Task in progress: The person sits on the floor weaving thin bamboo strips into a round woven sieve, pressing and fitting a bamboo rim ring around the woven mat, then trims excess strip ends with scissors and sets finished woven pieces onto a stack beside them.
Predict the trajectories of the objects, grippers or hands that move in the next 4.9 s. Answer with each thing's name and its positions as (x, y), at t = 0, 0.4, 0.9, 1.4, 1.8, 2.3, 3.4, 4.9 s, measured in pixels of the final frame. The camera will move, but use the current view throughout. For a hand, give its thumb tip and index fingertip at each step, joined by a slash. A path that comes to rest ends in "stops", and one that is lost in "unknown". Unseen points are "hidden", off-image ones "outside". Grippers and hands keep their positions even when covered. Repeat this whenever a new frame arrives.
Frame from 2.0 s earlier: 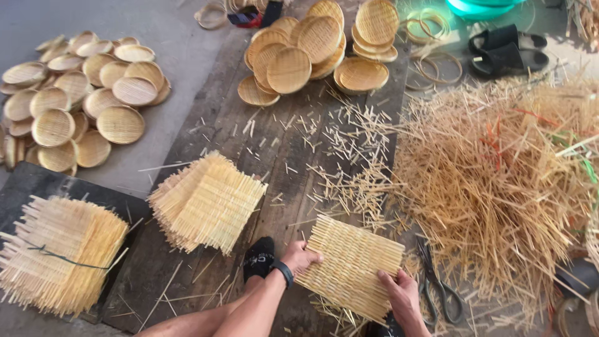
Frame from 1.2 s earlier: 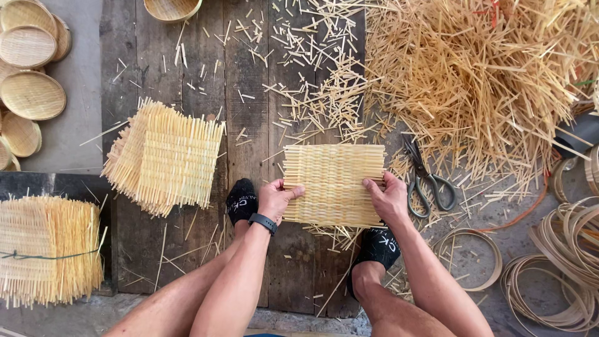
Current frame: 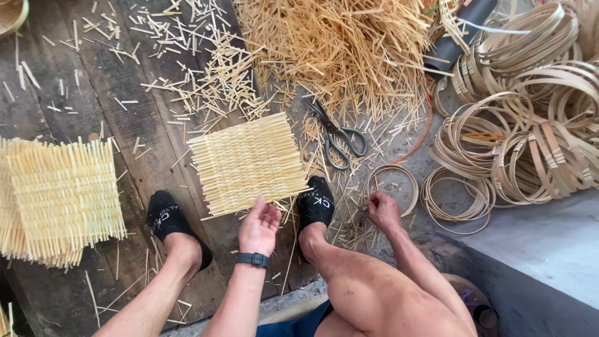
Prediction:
woven bamboo mat: (249, 164) (238, 155) stops
bamboo rim ring: (393, 191) (381, 147) (286, 214) (257, 221) (175, 154) (225, 164) (247, 158) (243, 158)
left hand: (263, 201)/(263, 202) (302, 162)/(300, 151) (252, 139)/(268, 148) (197, 109)/(224, 160) (123, 122)/(146, 121) (193, 119)/(196, 138) (223, 156)/(216, 154) (243, 128)/(246, 128)
right hand: (365, 199)/(370, 197) (384, 153)/(381, 148) (284, 146)/(276, 132) (238, 154)/(230, 152) (251, 72)/(236, 97) (261, 103)/(256, 126) (280, 140)/(285, 132) (255, 139)/(249, 124)

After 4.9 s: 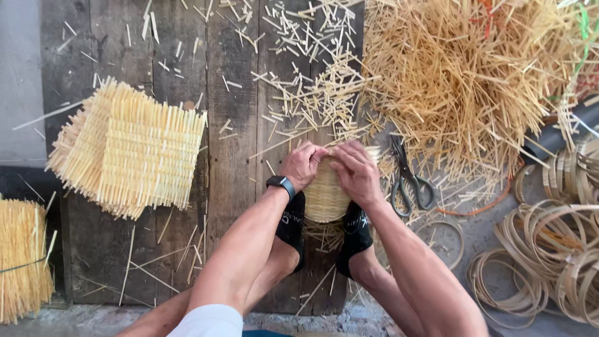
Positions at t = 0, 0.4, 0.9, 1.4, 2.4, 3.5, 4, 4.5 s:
woven bamboo mat: (326, 185) (328, 185) (335, 198) (340, 193) (335, 192) (329, 186) (332, 183) (338, 177)
large metal scissors: (407, 180) (407, 180) (407, 180) (398, 187) (373, 183) (372, 181) stops
left hand: (324, 151)/(324, 151) (326, 143)/(320, 140) (316, 215)/(319, 203) (332, 198)/(326, 161) (329, 205)/(329, 164) (321, 206)/(333, 170) (339, 203)/(336, 169) (329, 205)/(333, 168)
right hand: (335, 168)/(334, 152) (347, 143)/(341, 137) (407, 199)/(411, 189) (391, 204)/(400, 193) (373, 193)/(391, 181) (374, 189)/(391, 176) (377, 187)/(390, 174) (378, 184)/(386, 176)

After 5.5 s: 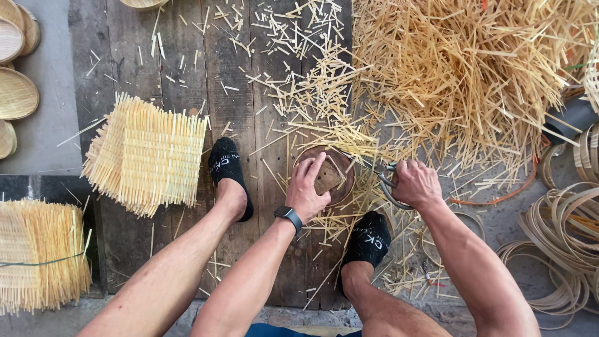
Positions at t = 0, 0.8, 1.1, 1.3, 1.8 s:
large metal scissors: (380, 172) (373, 177) (374, 173) (378, 174) (388, 181)
left hand: (328, 193)/(322, 153) (320, 198)/(335, 161) stops
right hand: (393, 177)/(402, 170) (380, 189)/(401, 175) (375, 183)/(397, 167) (381, 184)/(398, 179) (390, 191)/(405, 188)

